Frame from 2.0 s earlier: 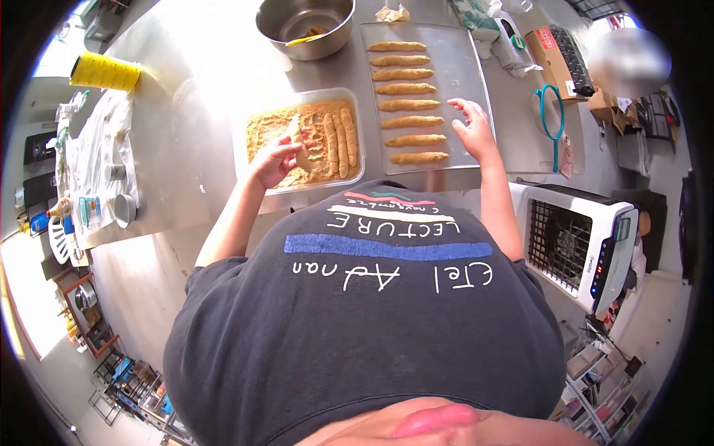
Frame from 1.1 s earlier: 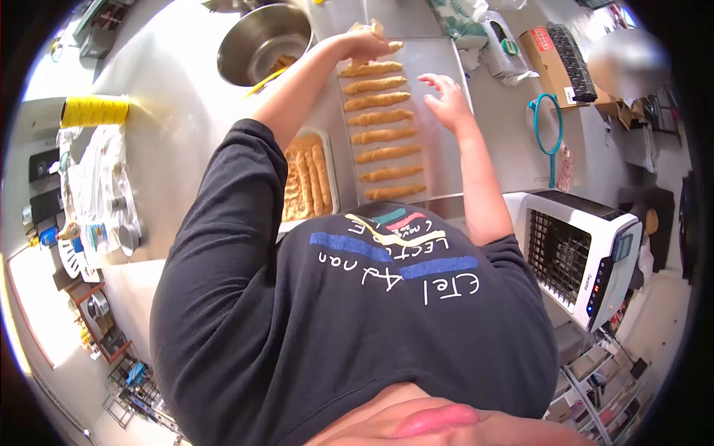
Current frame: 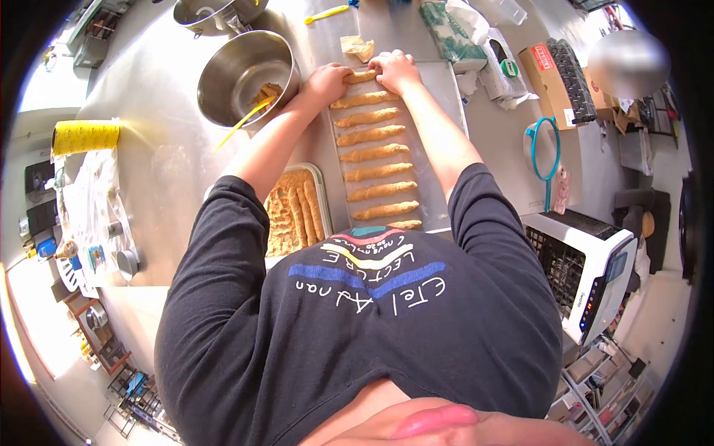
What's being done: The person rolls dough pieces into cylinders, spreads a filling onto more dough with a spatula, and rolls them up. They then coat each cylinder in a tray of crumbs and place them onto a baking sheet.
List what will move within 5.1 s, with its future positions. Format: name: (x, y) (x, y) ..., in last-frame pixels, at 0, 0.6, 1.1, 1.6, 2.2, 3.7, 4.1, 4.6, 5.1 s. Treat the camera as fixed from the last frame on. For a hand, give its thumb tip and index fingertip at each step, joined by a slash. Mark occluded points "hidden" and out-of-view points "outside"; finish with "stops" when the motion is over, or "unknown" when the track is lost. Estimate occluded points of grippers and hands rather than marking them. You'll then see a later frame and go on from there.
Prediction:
left hand: (345, 83)/(351, 74) (351, 105)/(353, 94) (343, 124)/(342, 105) (336, 161)/(336, 145) (320, 161)/(320, 146) (355, 118)/(356, 107) (357, 144)/(358, 131) (359, 138)/(359, 124) (360, 162)/(362, 149)
right hand: (381, 75)/(372, 68) (386, 96)/(377, 89) (425, 131)/(417, 114) (410, 223)/(407, 204) (398, 154)/(398, 130) (390, 113)/(381, 105) (396, 139)/(387, 128) (396, 131)/(387, 121) (399, 156)/(390, 147)

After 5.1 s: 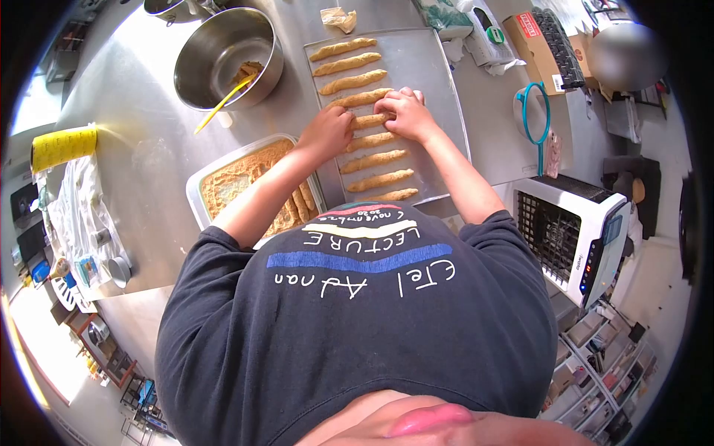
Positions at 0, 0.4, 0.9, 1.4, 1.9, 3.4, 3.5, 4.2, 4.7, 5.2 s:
crumb-coated dough stick: (289, 199) (289, 199) (289, 199) (289, 199) (289, 199) (283, 185) (282, 186) (258, 200) (251, 197) (250, 196)
left hand: (350, 132)/(352, 119) (351, 129)/(353, 117) (355, 154)/(358, 136) (359, 149)/(358, 137) (333, 66)/(329, 54) (290, 189)/(276, 184) (290, 189)/(278, 186) (248, 209)/(256, 196) stops
right hand: (390, 123)/(380, 115) (392, 119)/(384, 113) (395, 144)/(385, 132) (393, 139)/(386, 131) (376, 62)/(369, 44) (425, 149)/(414, 137) (432, 158)/(422, 146) (420, 180)/(413, 166) (406, 196)/(399, 182) (442, 193)/(439, 179)

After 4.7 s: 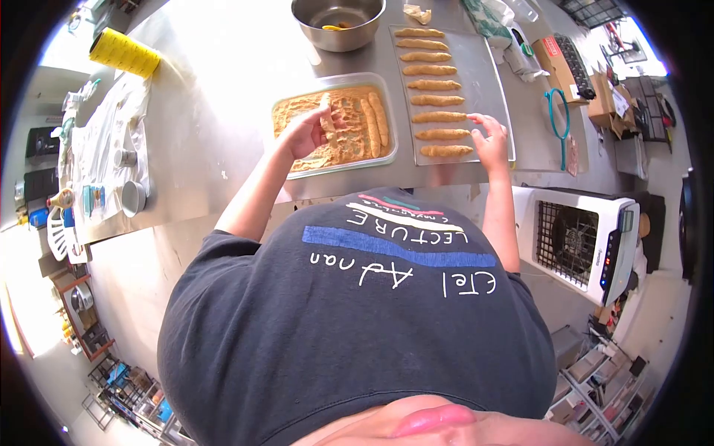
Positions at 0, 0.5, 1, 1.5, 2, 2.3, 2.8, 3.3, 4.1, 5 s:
crumb-coated dough stick: (328, 122) (327, 122) (341, 113) (493, 151) stops
crumb-coated dough stick: (371, 127) (371, 127) (371, 127) (371, 127) (371, 127) (371, 127) (371, 127) (370, 124) (363, 116) (334, 120)
left hand: (328, 111)/(337, 112) (327, 119)/(333, 116) (350, 103)/(350, 101) (508, 156)/(501, 148) (495, 157)/(495, 145) (490, 159)/(493, 147) (380, 99)/(366, 90) (379, 126)/(365, 126) (362, 118)/(360, 104) (324, 111)/(334, 111)
right hand: (475, 132)/(471, 118) (499, 139)/(498, 126) (530, 141)/(528, 130) (537, 159)/(534, 149) (509, 155)/(503, 145) (509, 158)/(505, 151) (513, 157)/(507, 147) (521, 148)/(516, 136) (491, 136)/(486, 124) (477, 140)/(472, 128)

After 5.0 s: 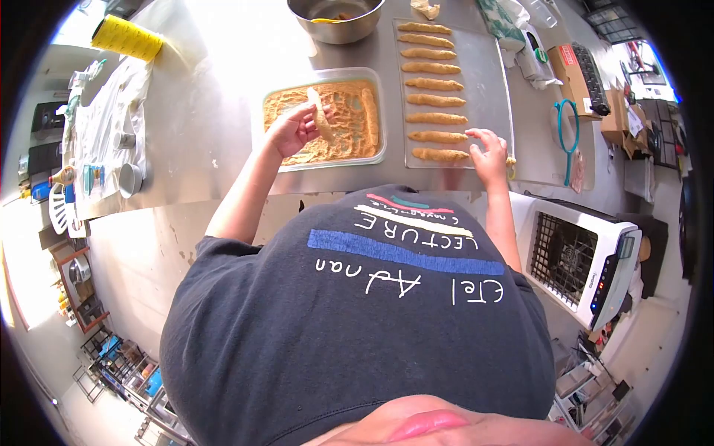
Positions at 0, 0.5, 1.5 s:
crumb-coated dough stick: (321, 116) (314, 117) (506, 142)
left hand: (312, 107)/(323, 107) (309, 111)/(315, 107) (505, 146)/(501, 134)
right hand: (473, 147)/(469, 134) (511, 154)/(508, 141) (531, 165)/(530, 154)

